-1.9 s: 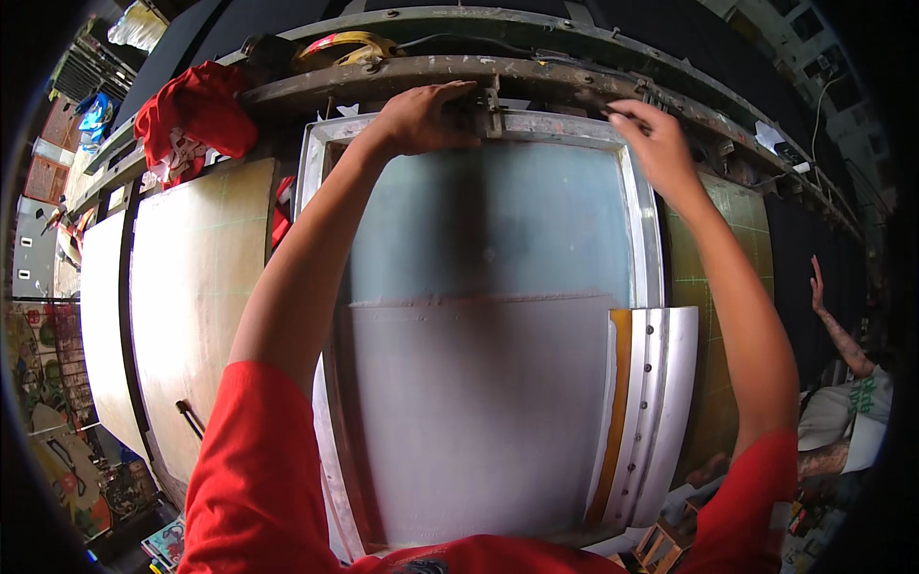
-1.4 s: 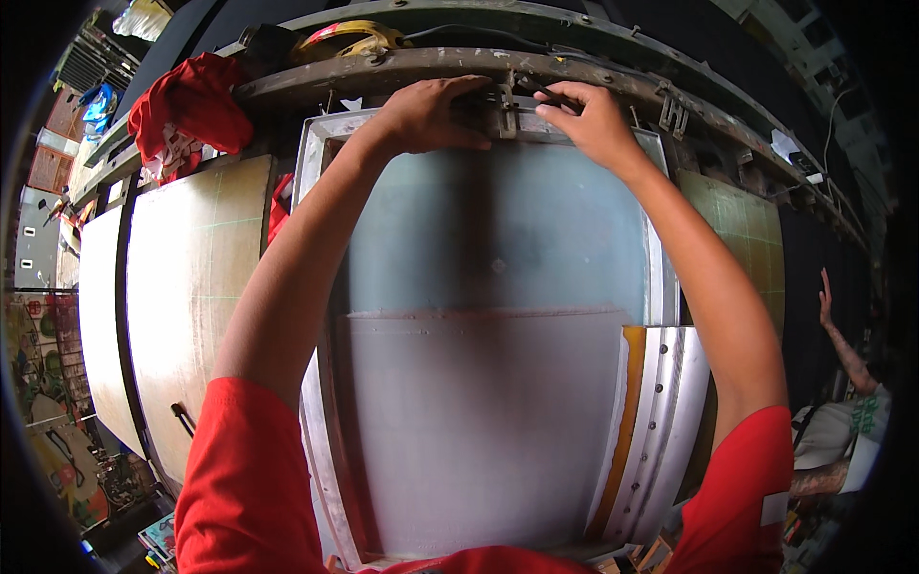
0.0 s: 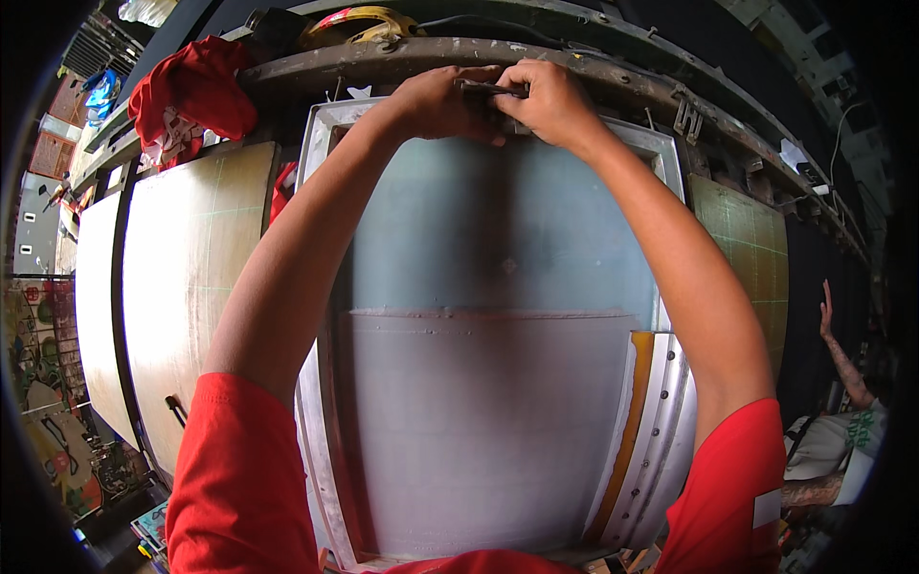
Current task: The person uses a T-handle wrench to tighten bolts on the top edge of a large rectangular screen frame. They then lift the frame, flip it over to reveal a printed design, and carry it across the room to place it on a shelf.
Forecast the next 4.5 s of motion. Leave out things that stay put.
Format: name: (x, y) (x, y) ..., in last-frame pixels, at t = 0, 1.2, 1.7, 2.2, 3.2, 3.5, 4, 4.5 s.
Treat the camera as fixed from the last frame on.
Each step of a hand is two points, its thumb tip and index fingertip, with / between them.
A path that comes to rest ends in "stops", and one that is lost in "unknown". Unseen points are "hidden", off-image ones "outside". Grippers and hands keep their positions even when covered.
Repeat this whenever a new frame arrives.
Y-shaped socket wrench: (177, 410) (177, 410) (177, 410) (177, 410) (177, 410) (177, 410) (166, 422) (641, 324)
small flat metal spanner: (491, 89) (558, 96) (737, 278) stops
left hand: (499, 143)/(498, 77) (495, 141)/(501, 68) (524, 150)/(525, 78) (520, 141)/(521, 69) (224, 276)/(197, 229) (207, 441)/(190, 424) (176, 444)/(174, 428) (493, 272)/(506, 207)
right hand: (497, 101)/(502, 93) (569, 111)/(559, 96) (744, 235)/(745, 223) (749, 205)/(748, 180) outside outside outside/(417, 557) (641, 318)/(617, 304)

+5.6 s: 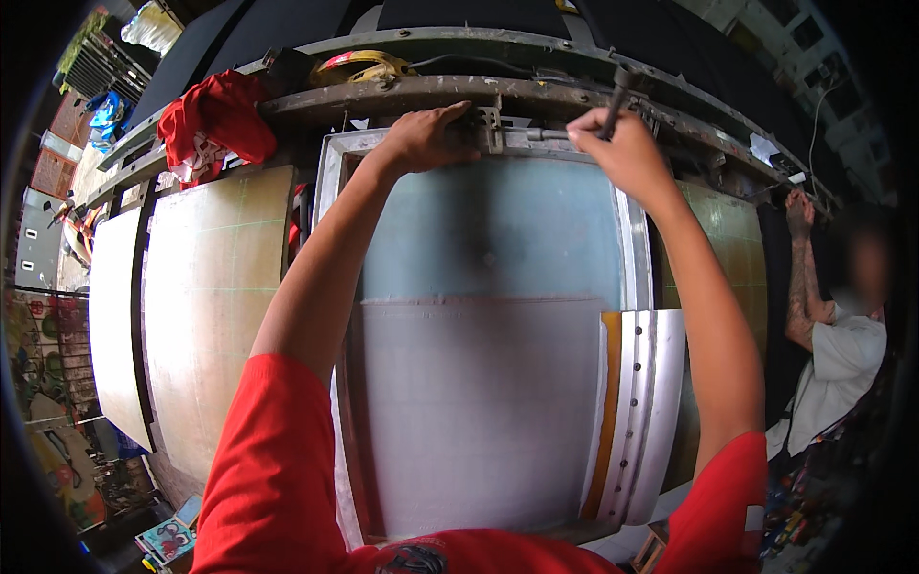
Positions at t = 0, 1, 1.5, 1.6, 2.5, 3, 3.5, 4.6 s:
Y-shaped socket wrench: (603, 129) (520, 103) (506, 84) (502, 84) (560, 68) (516, 66) (488, 84) (481, 89)
right hand: (575, 136)/(577, 137) (522, 106)/(523, 98) (514, 101)/(517, 95) (510, 102)/(513, 95) (551, 64)/(538, 56) (508, 70)/(525, 61) (484, 93)/(495, 81) (451, 90)/(474, 105)

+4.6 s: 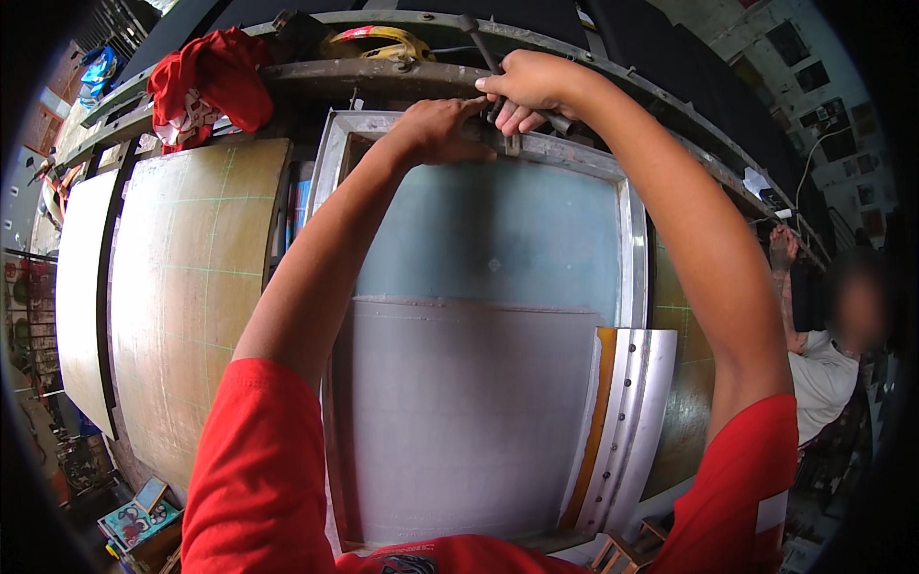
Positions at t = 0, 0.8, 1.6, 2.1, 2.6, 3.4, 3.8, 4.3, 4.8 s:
Y-shaped socket wrench: (505, 86) (499, 76) (498, 95) (502, 81) (479, 85) (500, 79) (530, 94) (508, 95) (527, 102)
left hand: (487, 159)/(479, 100) (488, 158)/(482, 98) (483, 155)/(473, 116) (479, 153)/(473, 100) (474, 153)/(473, 105) (470, 151)/(471, 96) (469, 150)/(469, 92) (473, 152)/(473, 96) (480, 152)/(477, 94)
right hand: (478, 82)/(496, 102) (512, 76)/(475, 34) (509, 93)/(451, 78) (523, 77)/(495, 70) (497, 89)/(501, 77) (509, 71)/(505, 57) (535, 88)/(533, 82) (521, 96)/(516, 90) (521, 91)/(536, 92)

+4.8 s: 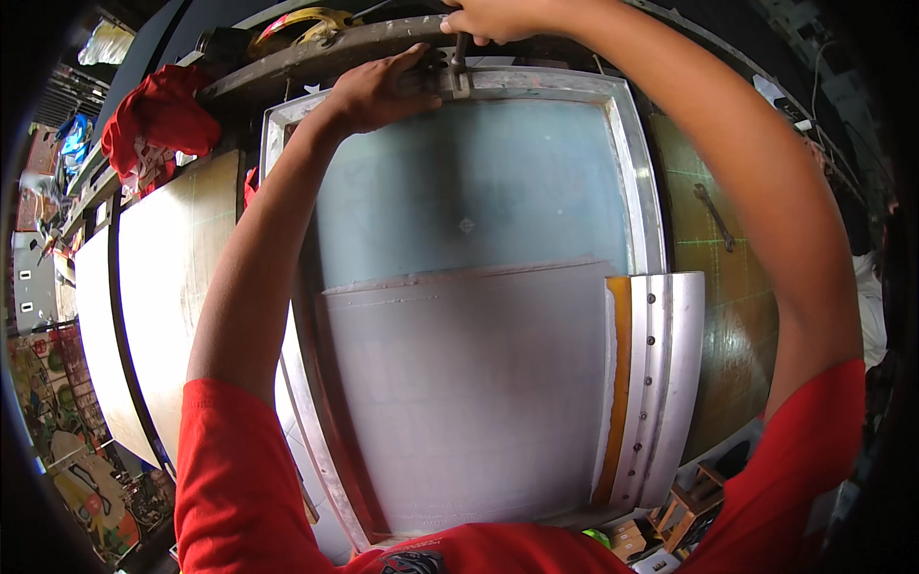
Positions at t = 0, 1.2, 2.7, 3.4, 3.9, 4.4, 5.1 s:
Y-shaped socket wrench: (461, 37) (453, 26) (457, 36) (452, 29) (444, 35) (442, 45) (454, 38)
right hand: (449, 27)/(470, 23) (455, 15)/(449, 14) (459, 32)/(469, 22) (467, 12)/(460, 10) (465, 29)/(461, 28) (435, 32)/(453, 19) (467, 37)/(472, 33)

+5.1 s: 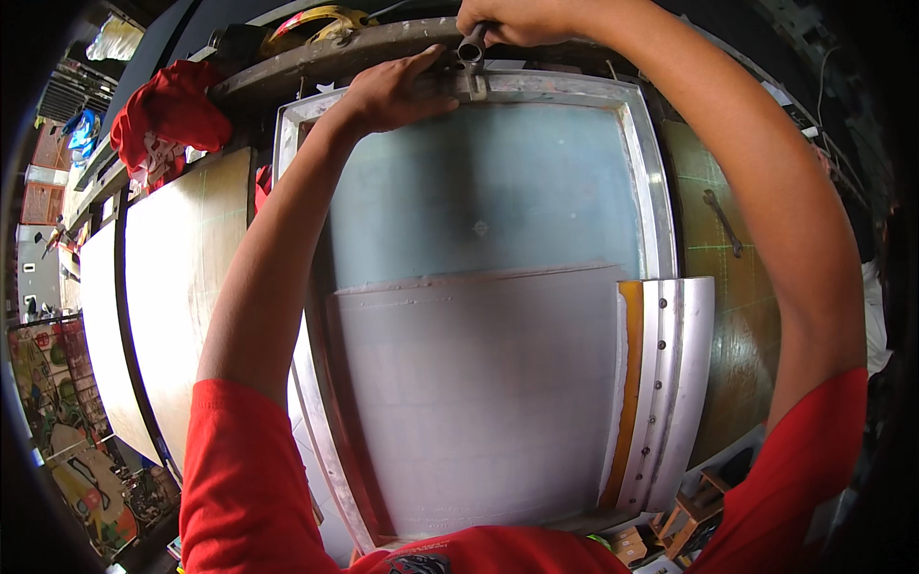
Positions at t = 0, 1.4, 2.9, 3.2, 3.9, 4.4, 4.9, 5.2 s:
Y-shaped socket wrench: (475, 40) (473, 26) (467, 47) (438, 45) (489, 33) (489, 43) (461, 32) (474, 1)
right hand: (489, 39)/(493, 35) (490, 16)/(489, 17) (457, 41)/(470, 35) (451, 37)/(457, 32) (501, 27)/(506, 26) (497, 35)/(497, 37) (472, 36)/(494, 26) outside

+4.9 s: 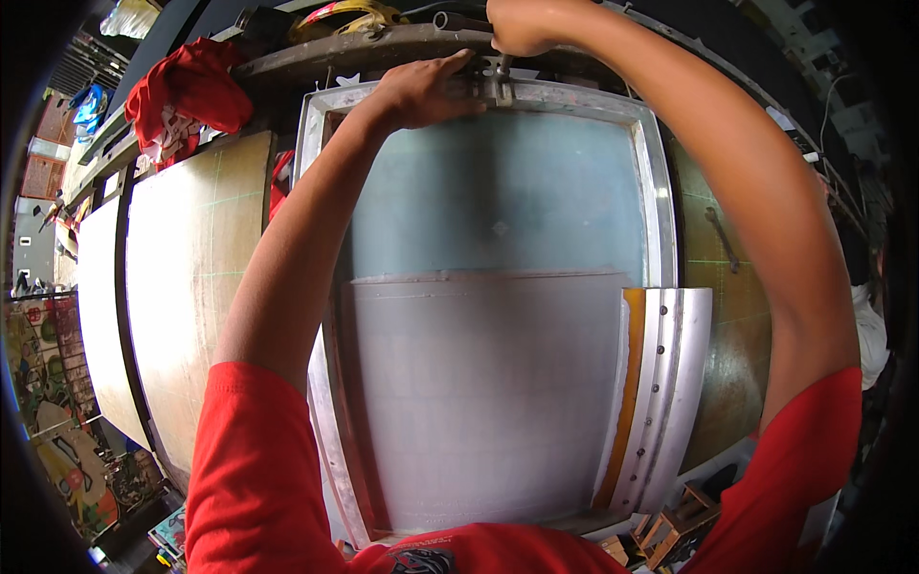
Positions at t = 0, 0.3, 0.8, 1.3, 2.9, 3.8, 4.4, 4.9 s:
Y-shaped socket wrench: (491, 39) (508, 11) (517, 46) (499, 57) (486, 55) (804, 397) (641, 486) (610, 487)
left hand: (476, 110)/(463, 50) (472, 109)/(460, 50) (476, 110)/(462, 51) (478, 111)/(466, 52) (481, 111)/(469, 53) (427, 80)/(396, 15) (350, 491)/(354, 482) (344, 484)/(356, 486)
right hand: (501, 44)/(522, 36) (522, 5)/outside (532, 42)/(538, 41) (509, 53)/(514, 47) (473, 52)/(486, 43) (808, 367)/(797, 351) (657, 480)/(651, 464) (627, 477)/(622, 462)

